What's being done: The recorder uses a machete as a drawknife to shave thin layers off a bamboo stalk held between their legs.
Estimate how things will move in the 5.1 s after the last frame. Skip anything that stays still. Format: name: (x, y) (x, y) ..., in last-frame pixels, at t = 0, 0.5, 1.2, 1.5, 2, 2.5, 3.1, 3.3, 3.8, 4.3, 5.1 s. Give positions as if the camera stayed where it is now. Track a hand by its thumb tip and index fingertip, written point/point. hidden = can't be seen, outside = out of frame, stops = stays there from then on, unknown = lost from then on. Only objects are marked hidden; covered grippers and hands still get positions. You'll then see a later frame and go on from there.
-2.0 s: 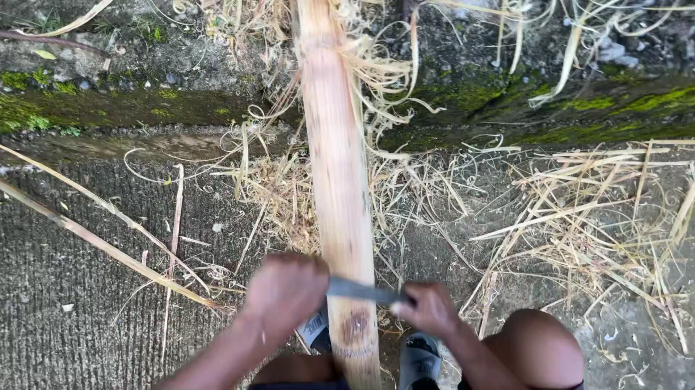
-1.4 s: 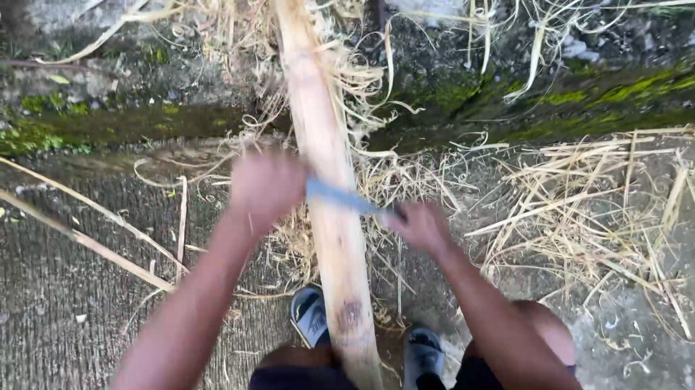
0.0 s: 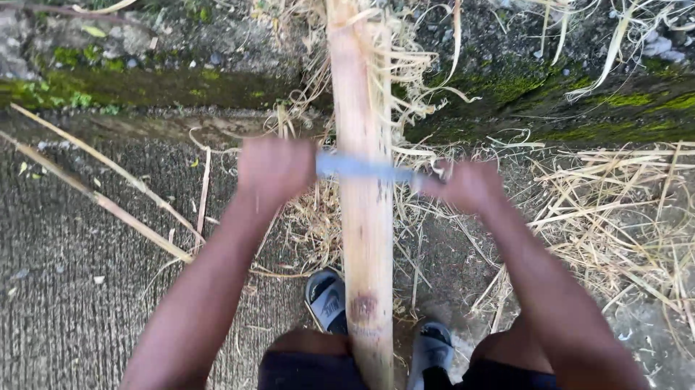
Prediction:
machete with a black handle: (372, 171) (375, 304) (377, 132) (375, 311) (369, 67) (373, 308) (374, 280) (367, 123) (372, 316) (369, 72) (375, 123)
left hand: (305, 153)/(298, 163) (313, 291)/(302, 288) (304, 120)/(298, 122) (308, 304)/(300, 307) (301, 38)/(288, 41) (316, 288)/(309, 292) (313, 262)/(299, 275) (297, 115)/(275, 121) (312, 299)/(311, 297) (312, 52)/(296, 43) (300, 107)/(287, 121)
right hand: (416, 184)/(442, 172) (406, 317)/(436, 311) (414, 146)/(445, 159) (403, 324)/(429, 317) (416, 94)/(440, 91) (399, 324)/(423, 318) (403, 286)/(423, 283) (406, 140)/(435, 153) (402, 329)/(427, 324) (409, 102)/(429, 92) (420, 138)/(437, 143)

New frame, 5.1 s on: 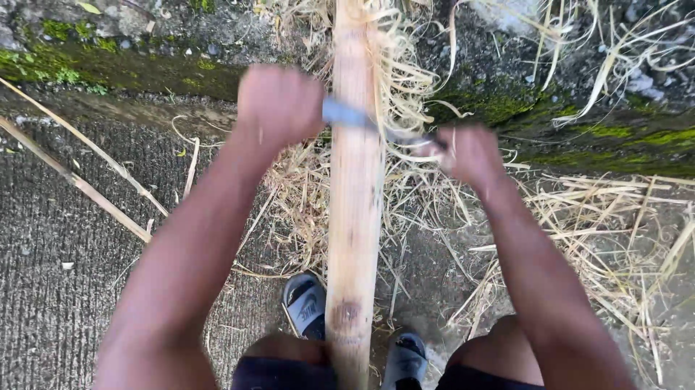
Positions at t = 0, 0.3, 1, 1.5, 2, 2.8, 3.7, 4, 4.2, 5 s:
machete with a black handle: (380, 128) (380, 123) (378, 126) (369, 311) (372, 298) (373, 296) (385, 127) (379, 77) (369, 230) (377, 202)
left hand: (306, 103)/(292, 117) (310, 105)/(303, 106) (313, 105)/(300, 119) (306, 276)/(299, 283) (306, 276)/(299, 278) (319, 273)/(307, 275) (319, 105)/(309, 113) (302, 55)/(299, 61) (303, 203)/(296, 212) (324, 168)/(301, 184)
right hand: (422, 147)/(439, 155) (419, 143)/(443, 144) (424, 165)/(465, 175) (398, 321)/(425, 324) (404, 314)/(431, 314) (407, 316)/(435, 307) (421, 153)/(448, 155) (428, 117)/(442, 97) (402, 250)/(437, 257) (405, 223)/(434, 229)

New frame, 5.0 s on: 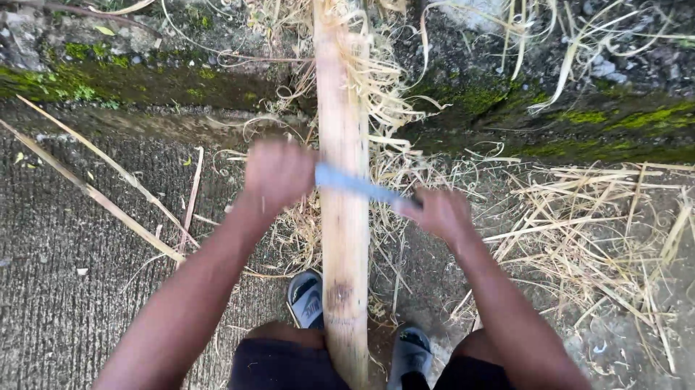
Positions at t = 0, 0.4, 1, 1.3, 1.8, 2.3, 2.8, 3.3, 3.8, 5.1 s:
machete with a black handle: (367, 188) (360, 236) (359, 248) (358, 171) (362, 218) (353, 166) (360, 268) (351, 61) (355, 301) (359, 124)
left hand: (315, 156)/(294, 173) (305, 216)/(295, 223) (299, 221)/(288, 228) (300, 145)/(291, 150) (312, 189)/(294, 203) (297, 141)/(288, 147) (302, 252)/(295, 255) (306, 49)/(290, 37) (303, 277)/(296, 280) (309, 93)/(292, 100)
right hand: (396, 208)/(424, 214) (389, 252)/(408, 258) (387, 261)/(404, 268) (390, 188)/(406, 191) (389, 232)/(415, 243) (380, 188)/(396, 189) (387, 281)/(403, 284) (396, 98)/(417, 103) (378, 315)/(401, 316) (396, 152)/(393, 159)

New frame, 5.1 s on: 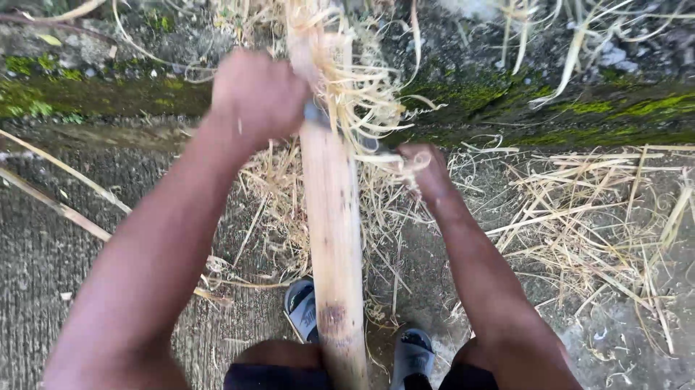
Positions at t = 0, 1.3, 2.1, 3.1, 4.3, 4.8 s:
machete with a black handle: (347, 132) (339, 187) (353, 141) (333, 74) (334, 72) (355, 301)
left hand: (287, 104)/(269, 113) (272, 162)/(257, 176) (294, 103)/(270, 114) (256, 61)/(256, 59) (263, 52)/(259, 43) (299, 290)/(289, 297)
right hand: (390, 158)/(387, 165) (370, 209)/(397, 218) (379, 176)/(385, 170) (376, 108)/(403, 105) (381, 118)/(409, 110) (376, 310)/(388, 309)

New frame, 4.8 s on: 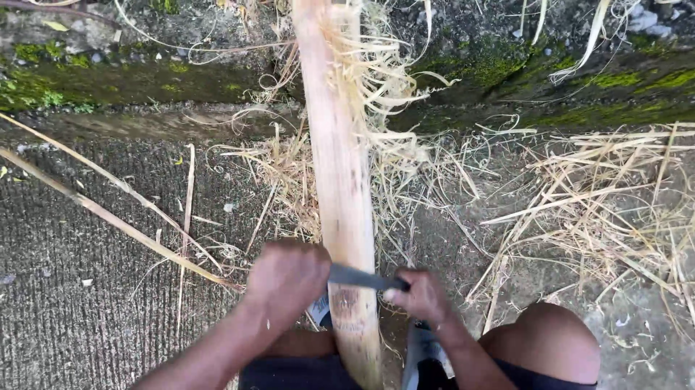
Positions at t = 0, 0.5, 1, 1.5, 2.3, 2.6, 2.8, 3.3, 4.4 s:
machete with a black handle: (365, 280) (359, 213) (360, 111) (366, 202) (366, 273) (352, 143) (352, 78) (364, 297) (368, 275)
left hand: (309, 266)/(299, 273) (296, 194)/(286, 202) (290, 81)/(279, 90) (303, 182)/(292, 194) (314, 257)/(303, 263) (301, 115)/(287, 128) (290, 43)/(282, 42) (302, 286)/(293, 296) (301, 265)/(297, 271)
right hand: (385, 289)/(398, 289) (388, 228)/(407, 233) (411, 145)/(408, 143) (392, 214)/(407, 219) (389, 283)/(396, 287) (387, 165)/(393, 157) (394, 118)/(402, 111) (393, 301)/(414, 298) (401, 286)/(431, 281)

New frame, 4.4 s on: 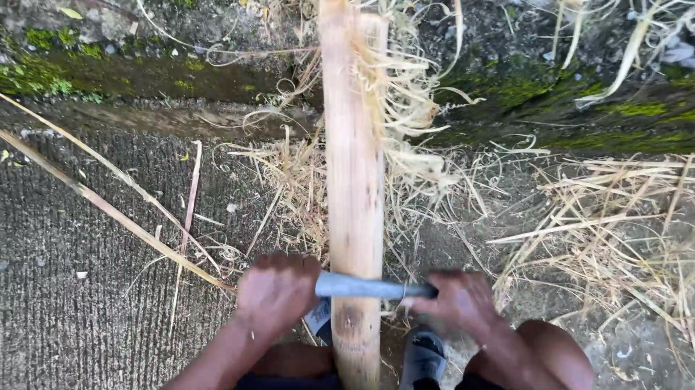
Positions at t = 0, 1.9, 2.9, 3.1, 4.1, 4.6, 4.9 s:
machete with a black handle: (374, 289) (377, 153) (367, 13) (358, 119) outside (367, 296) (371, 134)
left hand: (306, 276)/(301, 282) (308, 140)/(304, 140) outside (284, 108)/(276, 110) outside (297, 276)/(294, 278) (296, 120)/(289, 123)
right hand: (406, 302)/(436, 297) (418, 183)/(450, 179) (412, 42)/(463, 47) (399, 145)/(446, 144) (414, 14)/outside (406, 305)/(444, 299) (417, 158)/(443, 152)

